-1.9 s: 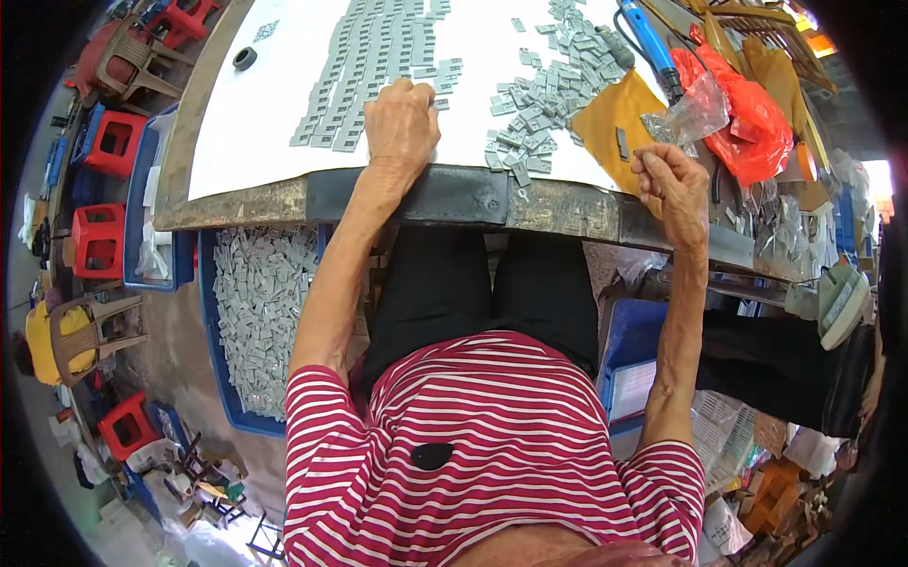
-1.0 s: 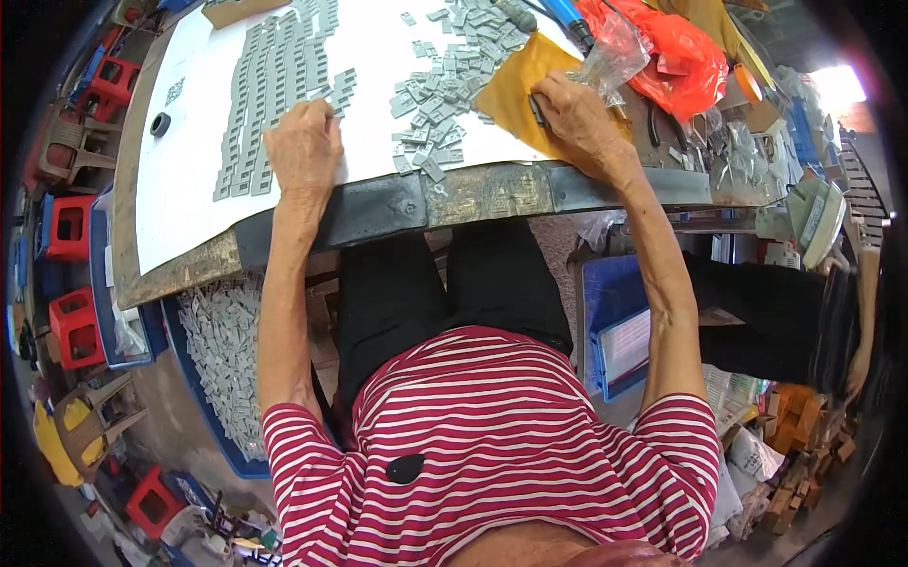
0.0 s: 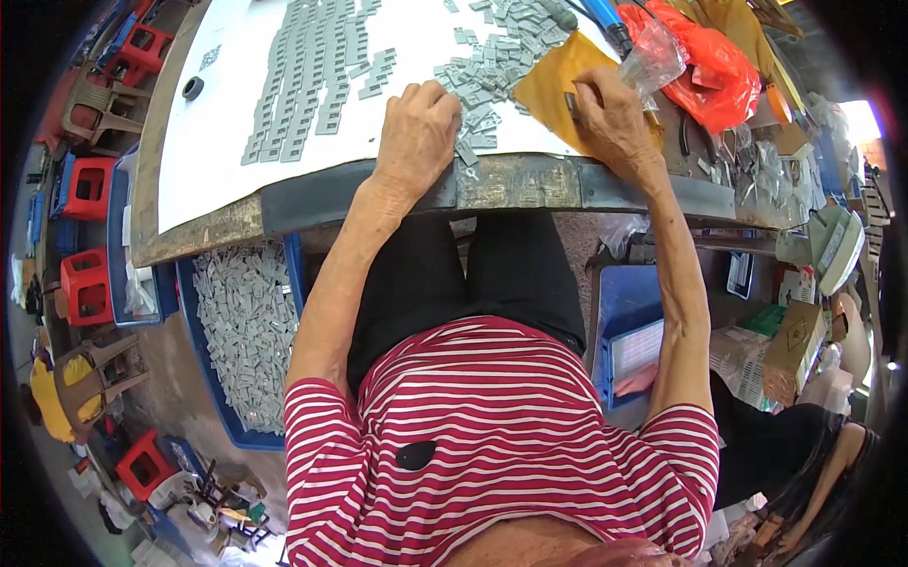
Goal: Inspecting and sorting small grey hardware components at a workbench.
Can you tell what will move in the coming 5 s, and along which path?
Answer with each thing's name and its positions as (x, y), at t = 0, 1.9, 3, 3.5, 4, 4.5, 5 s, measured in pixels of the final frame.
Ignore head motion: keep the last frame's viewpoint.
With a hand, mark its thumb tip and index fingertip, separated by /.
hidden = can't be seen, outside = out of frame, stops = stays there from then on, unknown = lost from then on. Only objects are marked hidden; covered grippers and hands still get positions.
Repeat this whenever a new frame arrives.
small grey rectangular component: hidden (483, 185) (486, 201) (480, 199) (471, 169) (378, 107) (376, 108)
left hand: (451, 120)/(453, 113) (466, 182)/(477, 173) (478, 193)/(484, 182) (476, 191)/(483, 180) (467, 174)/(469, 152) (378, 111)/(374, 99) (373, 112)/(370, 103)
right hand: (585, 88)/(586, 85) (507, 175)/(503, 170) (501, 200)/(502, 184) (493, 196)/(494, 192) (487, 159)/(485, 161) (523, 158)/(513, 158) (559, 175)/(549, 174)

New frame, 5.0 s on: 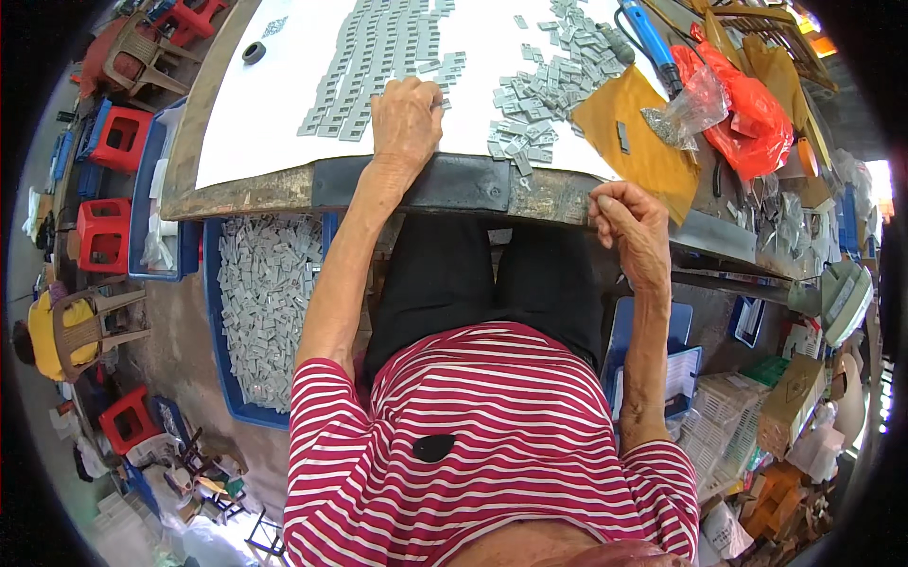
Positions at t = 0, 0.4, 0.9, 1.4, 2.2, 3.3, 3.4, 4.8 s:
small grey rectangular component: hidden hidden (498, 148) (503, 157) (513, 176) (538, 193) stops
left hand: (436, 109)/(434, 100) (433, 96)/(435, 89) (496, 153)/(494, 140) (488, 148)/(491, 142) (499, 166)/(506, 157) (523, 186)/(524, 184) (522, 186)/(524, 184) (535, 202)/(541, 176)
right hand: (605, 198)/(595, 196) (612, 200)/(602, 198) (612, 198)/(602, 196) (640, 161)/(631, 159) (629, 129)/(629, 124) (626, 142)/(625, 150) (622, 146)/(620, 153) (550, 204)/(551, 203)

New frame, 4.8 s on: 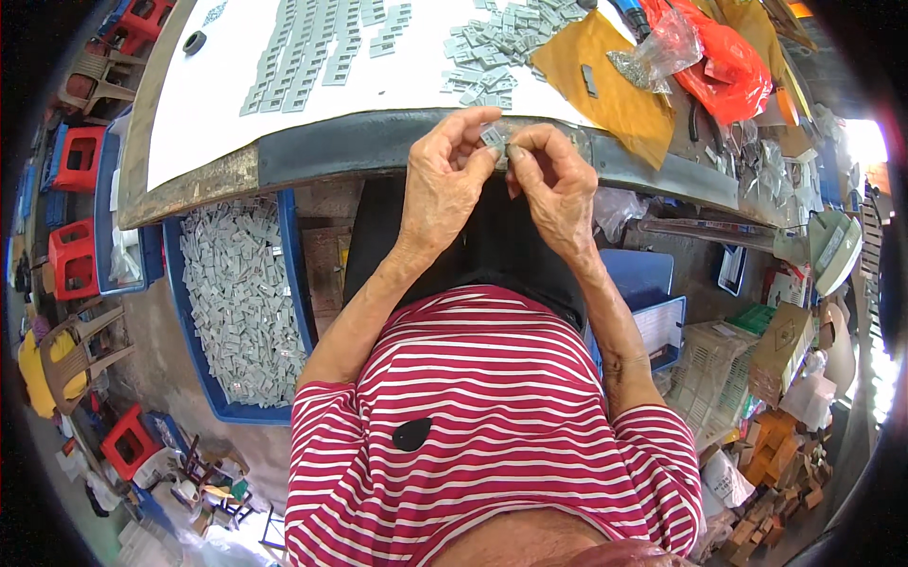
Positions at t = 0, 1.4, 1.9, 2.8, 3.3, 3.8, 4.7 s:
small grey rectangular component: (494, 140) (495, 183) (497, 180) (448, 99) (390, 65) (385, 63) (377, 58)
left hand: (496, 151)/(500, 122) (485, 169)/(493, 159) (488, 169)/(497, 159) (442, 108)/(440, 96) (383, 69)/(380, 62) (371, 61)/(373, 57) (444, 92)/(430, 78)
right hand: (513, 151)/(514, 151) (509, 182)/(511, 178) (510, 175)/(508, 173) (511, 102)/(503, 108) (551, 138)/(543, 140) (562, 152)/(554, 154) (601, 95)/(594, 100)

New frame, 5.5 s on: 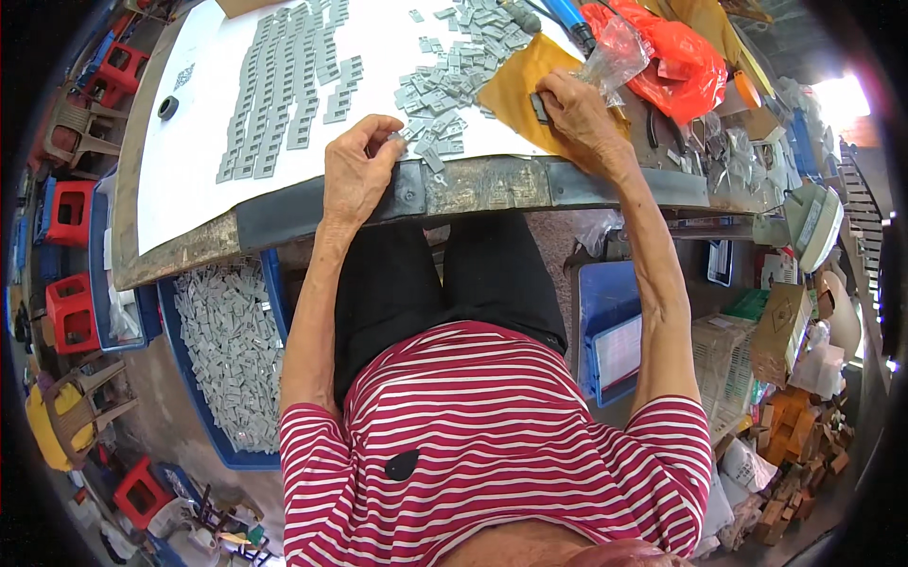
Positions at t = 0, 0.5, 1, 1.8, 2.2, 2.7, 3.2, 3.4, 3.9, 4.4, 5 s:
small grey rectangular component: (398, 136) (393, 137) (408, 138) (462, 178) (466, 184) (458, 173) (455, 164) (459, 167) (464, 168) (462, 176) (457, 187)
right hand: (547, 93)/(546, 90) (547, 89)/(546, 84) (545, 96)/(550, 107) (475, 164)/(477, 168) (476, 170)/(480, 174) (464, 158)/(464, 168) (477, 155)/(471, 165) (482, 153)/(476, 163) (484, 159)/(480, 168) (480, 165)/(476, 174) (473, 184)/(471, 190)

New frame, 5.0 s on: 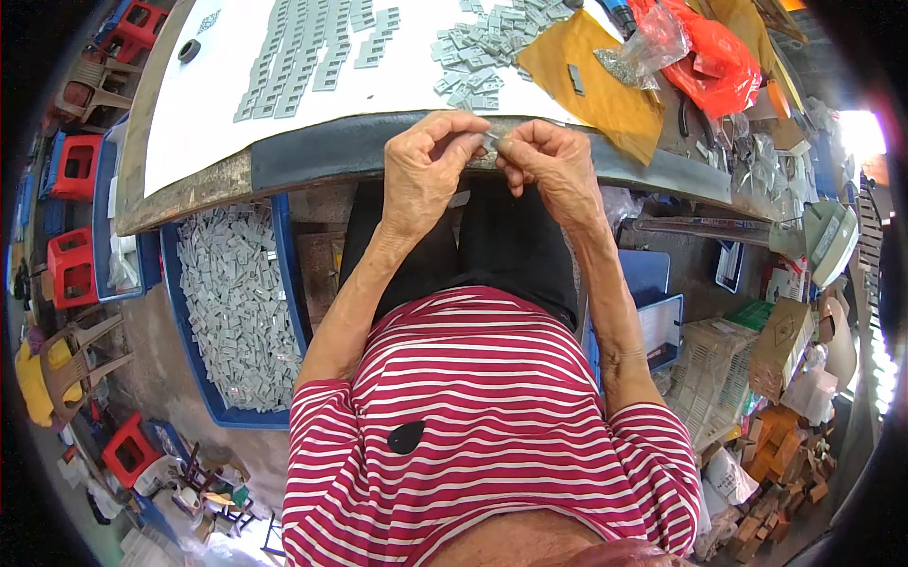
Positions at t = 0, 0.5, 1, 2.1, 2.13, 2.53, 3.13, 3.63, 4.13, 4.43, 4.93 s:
small grey rectangular component: (490, 142) (488, 150) (488, 154) (495, 150) (493, 149) (432, 104) (369, 77) (367, 74) stops
left hand: (474, 138)/(482, 130) (473, 141)/(481, 133) (475, 143)/(482, 136) (483, 156)/(490, 136) (482, 156)/(488, 135) (427, 114)/(422, 98) (367, 83)/(364, 73) (362, 73)/(362, 71) (390, 85)/(394, 78) (418, 84)/(421, 76) (440, 89)/(437, 82)
right hand: (507, 141)/(503, 148) (503, 146)/(501, 155) (503, 148)/(499, 156) (507, 140)/(505, 147) (505, 138)/(503, 146) (507, 115)/(496, 127) (536, 130)/(523, 137) (587, 94)/(579, 103) (580, 68)/(581, 65) stops

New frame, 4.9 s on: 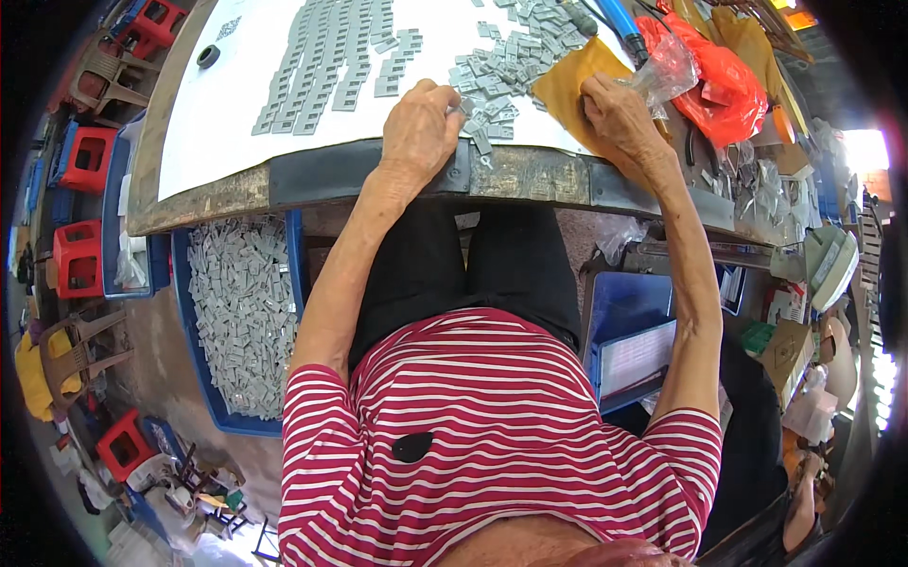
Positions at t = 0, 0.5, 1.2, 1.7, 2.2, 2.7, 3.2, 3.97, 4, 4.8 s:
small grey rectangular component: (461, 106) (464, 104) (505, 170) (487, 161) (488, 171) (489, 178) (488, 181) (489, 175) (488, 173) (389, 106)
left hand: (457, 115)/(455, 108) (461, 111)/(454, 108) (499, 165)/(499, 170) (484, 156)/(490, 155) (477, 154)/(476, 161) (479, 163)/(476, 172) (479, 167)/(481, 174) (480, 183)/(483, 166) (478, 181)/(481, 165) (390, 110)/(384, 99)
right hand: (589, 98)/(594, 93) (558, 114)/(550, 120) (512, 149)/(511, 150) (524, 150)/(520, 148) (510, 169)/(503, 163) (502, 180)/(501, 173) (503, 181)/(498, 175) (506, 168)/(500, 167) (504, 167)/(498, 167) (534, 167)/(523, 167)

